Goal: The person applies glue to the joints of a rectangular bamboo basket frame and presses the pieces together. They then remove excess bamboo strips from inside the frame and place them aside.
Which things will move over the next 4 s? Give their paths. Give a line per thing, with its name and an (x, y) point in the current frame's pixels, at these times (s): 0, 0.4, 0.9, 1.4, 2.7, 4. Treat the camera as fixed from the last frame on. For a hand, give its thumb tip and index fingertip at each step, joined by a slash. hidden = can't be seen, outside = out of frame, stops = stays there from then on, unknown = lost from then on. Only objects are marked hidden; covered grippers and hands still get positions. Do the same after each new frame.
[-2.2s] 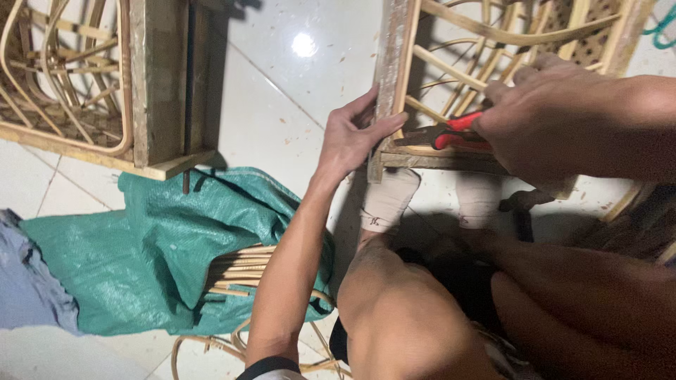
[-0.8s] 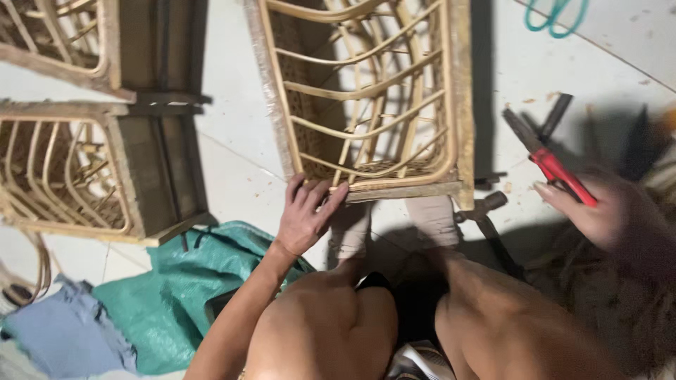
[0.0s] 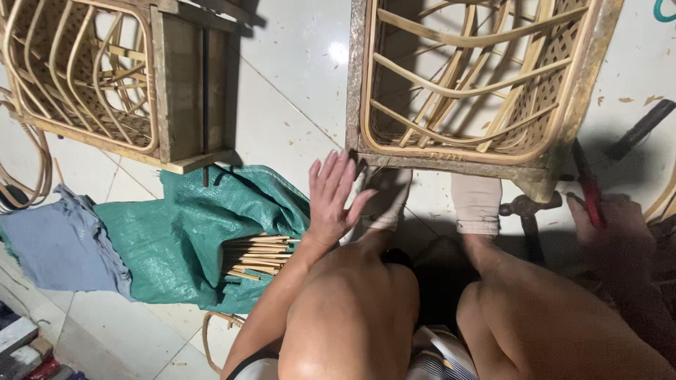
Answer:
red-handled pliers: (587, 186) (573, 182) (550, 161) stops
left hand: (370, 190)/(351, 160) (364, 143)/(341, 115) (360, 124)/(349, 107) (325, 126)/(330, 114) outside outside
right hand: (569, 208)/(595, 215) (560, 220)/(584, 202) (610, 140)/(638, 121) outside outside outside

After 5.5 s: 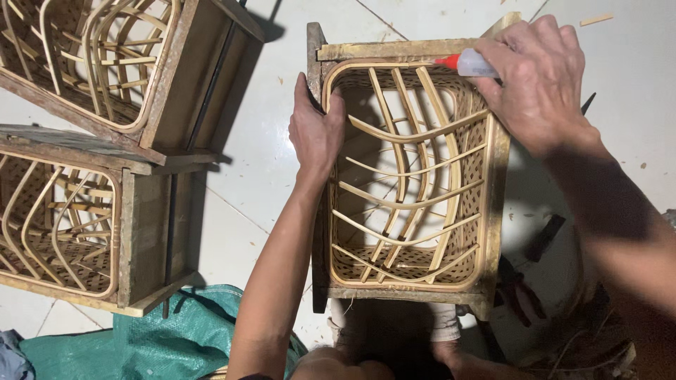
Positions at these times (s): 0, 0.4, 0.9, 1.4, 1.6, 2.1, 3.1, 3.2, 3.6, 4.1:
small glue bottle with red cap: (472, 63) (500, 59) (512, 65) (513, 139) (515, 142) (505, 168) (494, 214) (494, 217) (496, 262) (507, 288)
left hand: (337, 94)/(298, 76) (333, 94)/(296, 76) (331, 92)/(296, 74) (336, 94)/(295, 67) (331, 92)/(296, 65) (328, 92)/(297, 67) (329, 90)/(298, 67) (330, 90)/(301, 67) (335, 83)/(303, 66) (310, 216)/(295, 192)
right hand: (478, 81)/(480, 49) (500, 76)/(510, 47) (514, 83)/(527, 57) (518, 137)/(503, 152) (519, 135)/(504, 148) (506, 160)/(495, 174) (494, 209)/(486, 220) (492, 215)/(485, 225) (496, 262)/(489, 263) (504, 284)/(495, 284)

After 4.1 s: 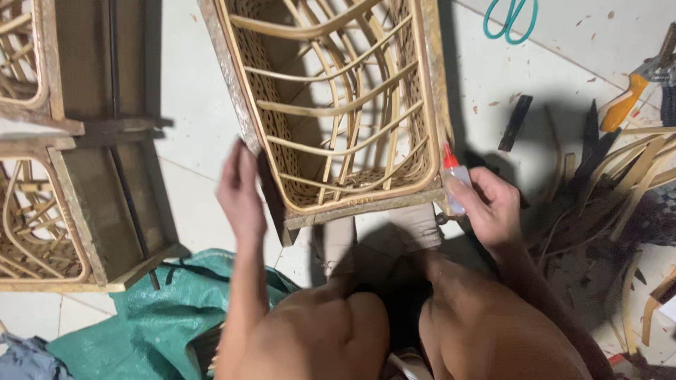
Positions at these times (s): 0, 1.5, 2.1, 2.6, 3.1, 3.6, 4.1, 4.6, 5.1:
small glue bottle with red cap: (456, 183) (473, 195) (444, 198) (436, 201) (420, 203) (400, 204) (380, 206) (366, 207) (357, 205)
left hand: (249, 156)/(237, 140) (297, 201)/(273, 180) (298, 201)/(276, 179) (303, 202)/(279, 180) (302, 200)/(281, 179) (300, 199)/(282, 177) (296, 199)/(282, 178) (287, 201)/(278, 179) (282, 201)/(278, 180)
right hand: (450, 178)/(446, 183) (474, 207)/(474, 177) (455, 207)/(446, 185) (443, 215)/(435, 189) (429, 216)/(425, 191) (403, 218)/(404, 200) (382, 218)/(387, 202) (369, 223)/(377, 206) (369, 221)/(366, 202)

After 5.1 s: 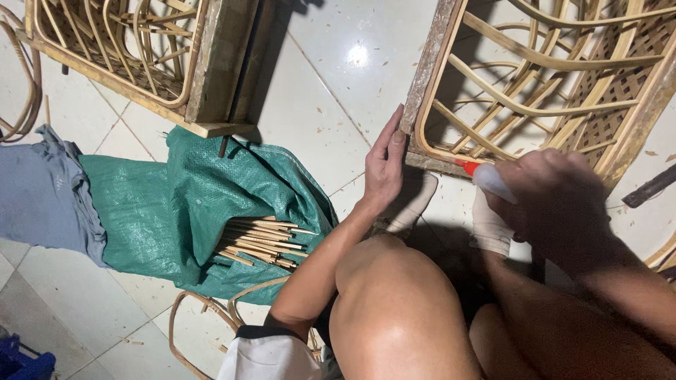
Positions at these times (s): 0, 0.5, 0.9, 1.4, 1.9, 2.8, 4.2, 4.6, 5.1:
small glue bottle with red cap: (490, 179) (488, 76) (454, 63) (460, 47) (470, 6) outside outside outside outside
left hand: (400, 134)/(399, 109) (403, 130)/(398, 103) (408, 128)/(400, 103) (411, 133)/(402, 101) (409, 126)/(399, 96) (411, 127)/(400, 97) (403, 118)/(394, 89) stops
right hand: (493, 201)/(506, 183) (517, 68)/(496, 47) (469, 53)/(449, 35) (469, 25)/(459, 7) outside outside outside outside outside

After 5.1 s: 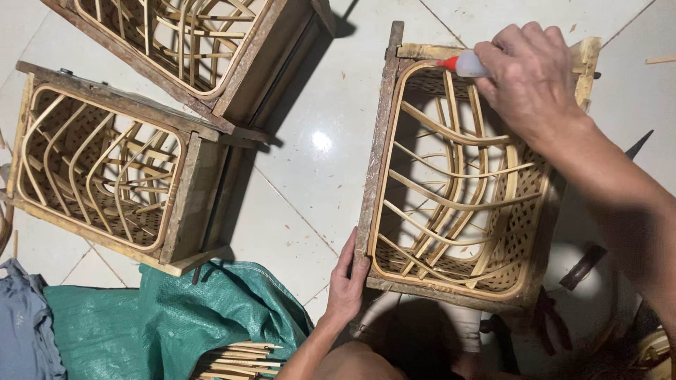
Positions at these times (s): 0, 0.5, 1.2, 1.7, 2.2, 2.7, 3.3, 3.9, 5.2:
small glue bottle with red cap: (470, 64) (488, 67) (520, 67) (541, 69) (570, 70) (616, 82) (557, 146) (591, 115) (548, 176)
left hand: (366, 258)/(355, 231) (364, 256)/(354, 229) (361, 253)/(351, 226) (358, 251)/(350, 225) (355, 249)/(347, 225) (350, 246)/(342, 225) (345, 245)/(339, 225) (349, 249)/(342, 228) (345, 244)/(338, 221)
right hand: (480, 73)/(482, 58) (500, 82)/(503, 64) (535, 80)/(539, 61) (547, 86)/(551, 62) (577, 80)/(586, 61) (602, 97)/(628, 73) (570, 143)/(545, 144) (577, 130)/(600, 111) (551, 173)/(534, 187)

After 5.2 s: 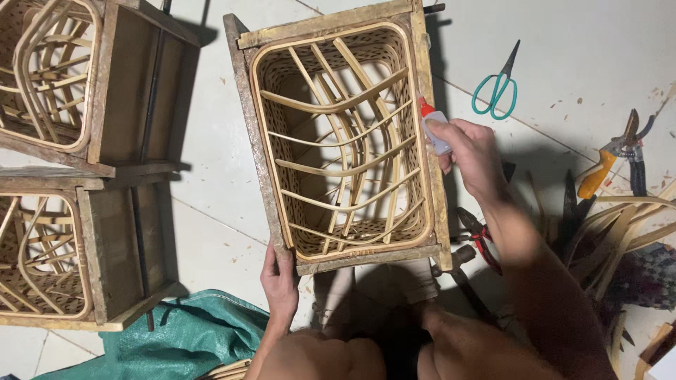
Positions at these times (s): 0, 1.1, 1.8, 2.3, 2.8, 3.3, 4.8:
small glue bottle with red cap: (435, 128) (456, 222) (462, 264) (482, 278) (491, 238) (483, 234) (423, 270)
left hand: (287, 251)/(279, 231) (292, 254)/(280, 232) (294, 257)/(282, 235) (308, 249)/(288, 226) (316, 251)/(291, 223) stops
right hand: (435, 124)/(430, 142) (454, 225)/(452, 232) (462, 266)/(456, 264) (468, 289)/(476, 275) (498, 250)/(495, 227) (507, 239)/(490, 221) (432, 286)/(426, 267)

